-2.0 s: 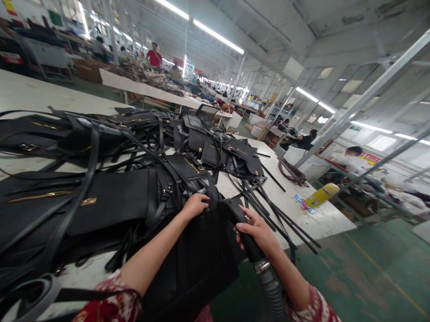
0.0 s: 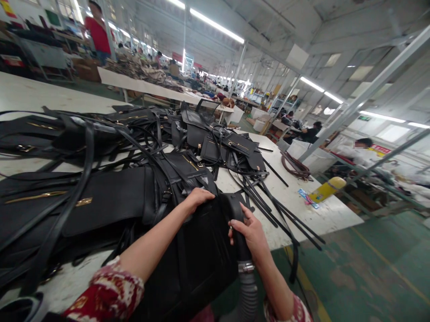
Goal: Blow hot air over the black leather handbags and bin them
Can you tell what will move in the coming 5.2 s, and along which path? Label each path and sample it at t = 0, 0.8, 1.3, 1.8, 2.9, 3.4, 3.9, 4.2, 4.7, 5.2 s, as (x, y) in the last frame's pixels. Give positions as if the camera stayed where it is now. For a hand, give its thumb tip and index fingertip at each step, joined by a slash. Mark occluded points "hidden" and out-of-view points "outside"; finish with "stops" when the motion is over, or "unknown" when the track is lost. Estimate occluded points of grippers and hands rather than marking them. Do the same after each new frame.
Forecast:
black hot air blower nozzle with grey hose: (238, 227) (241, 238) (237, 224) (235, 250) hidden hidden hidden (186, 314) (172, 294) outside
black leather handbag with gold zipper: (195, 255) (195, 256) (180, 263) (186, 269) hidden hidden (186, 281) (191, 277) stops
left hand: (214, 198)/(214, 198) (212, 200)/(215, 202) (170, 222)/(178, 207) (207, 210)/(211, 203) unknown
right hand: (233, 221)/(239, 204) (235, 236)/(239, 212) (233, 221)/(238, 202) (230, 254)/(230, 224) unknown

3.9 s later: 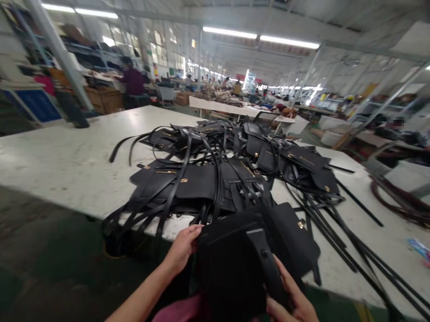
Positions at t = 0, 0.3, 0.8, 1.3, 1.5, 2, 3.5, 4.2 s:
black hot air blower nozzle with grey hose: hidden (248, 273) (237, 254) (229, 285) (227, 269) (221, 253) outside outside
black leather handbag with gold zipper: (243, 255) (248, 254) (248, 256) (248, 256) (248, 254) (248, 252) (243, 243) (242, 243)
left hand: (204, 230)/(207, 229) (203, 235)/(205, 231) (204, 235)/(205, 234) (206, 244)/(204, 244) (205, 244)/(202, 245) (210, 256)/(211, 250) (213, 267)/(213, 269) (212, 263)/(212, 267)

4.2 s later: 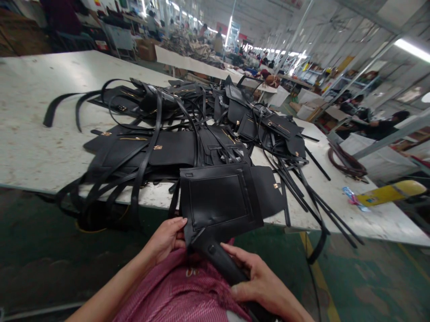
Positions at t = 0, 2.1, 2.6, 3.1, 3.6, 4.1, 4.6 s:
black hot air blower nozzle with grey hose: (225, 267) hidden hidden (286, 218) (282, 225) (276, 206) (271, 213)
black leather handbag with gold zipper: (220, 202) hidden hidden (225, 186) (226, 184) (226, 178) (224, 179)

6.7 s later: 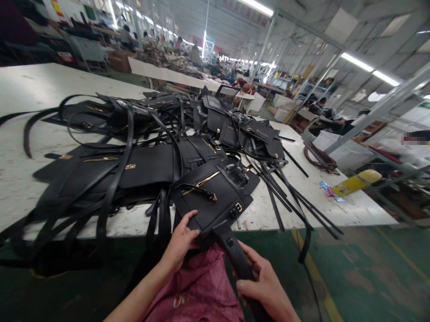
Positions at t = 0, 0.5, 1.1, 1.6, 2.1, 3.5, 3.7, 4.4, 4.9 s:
black hot air blower nozzle with grey hose: (238, 261) (227, 266) (220, 243) (214, 234) (219, 208) (231, 181) (239, 181) (244, 222) (240, 221)
black leather handbag with gold zipper: (210, 199) (210, 197) (215, 198) (213, 198) (217, 210) (220, 216) (219, 212) (220, 217) (217, 220)
left hand: (200, 232)/(196, 213) (203, 232)/(197, 212) (179, 193)/(180, 195) (180, 206)/(180, 201) (187, 216)/(187, 206) (209, 223)/(213, 207) (209, 217)/(212, 205) (223, 175)/(224, 173) (229, 172)/(225, 173)
right hand: (239, 291)/(234, 243) (227, 293)/(219, 247) (218, 263)/(216, 224) (211, 246)/(205, 219) (212, 214)/(212, 194) (226, 179)/(226, 176) (235, 182)/(236, 172) (241, 229)/(241, 208) (236, 231)/(238, 208)

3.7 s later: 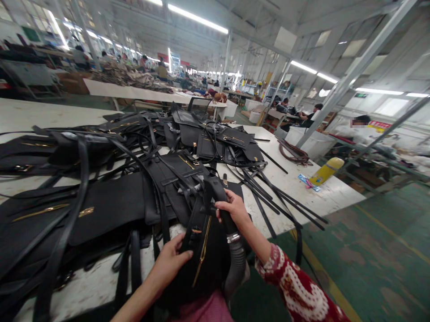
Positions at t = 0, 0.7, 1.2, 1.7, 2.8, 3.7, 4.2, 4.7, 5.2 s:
black hot air blower nozzle with grey hose: (222, 202) (234, 248) (230, 248) (237, 248) (229, 247) (232, 248) (218, 208) (221, 195) (214, 170)
black leather handbag with gold zipper: (205, 243) (209, 246) (207, 250) (209, 246) (214, 252) (213, 256) (209, 262) (160, 242) (164, 206)
left hand: (194, 254)/(197, 235) (205, 197)/(206, 194) (212, 191)/(208, 192) (211, 194)/(216, 193) (199, 246)/(209, 232) (201, 227)/(194, 216) (201, 220)/(209, 216) (148, 200)/(156, 181) (117, 193)/(122, 178)
right hand: (217, 204)/(217, 191) (231, 259)/(229, 230) (226, 264)/(226, 231) (233, 257)/(235, 230) (225, 265)/(230, 234) (230, 265)/(234, 233) (214, 219)/(212, 194) (217, 209)/(211, 179) (209, 178)/(209, 151)

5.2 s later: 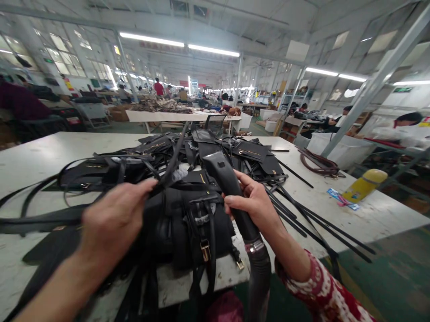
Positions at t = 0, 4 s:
black hot air blower nozzle with grey hose: (232, 192) (257, 256)
black leather handbag with gold zipper: (188, 224) (199, 230)
left hand: (152, 212)/(156, 198) (194, 241)/(195, 218)
right hand: (227, 202)/(227, 173) (262, 273)/(262, 248)

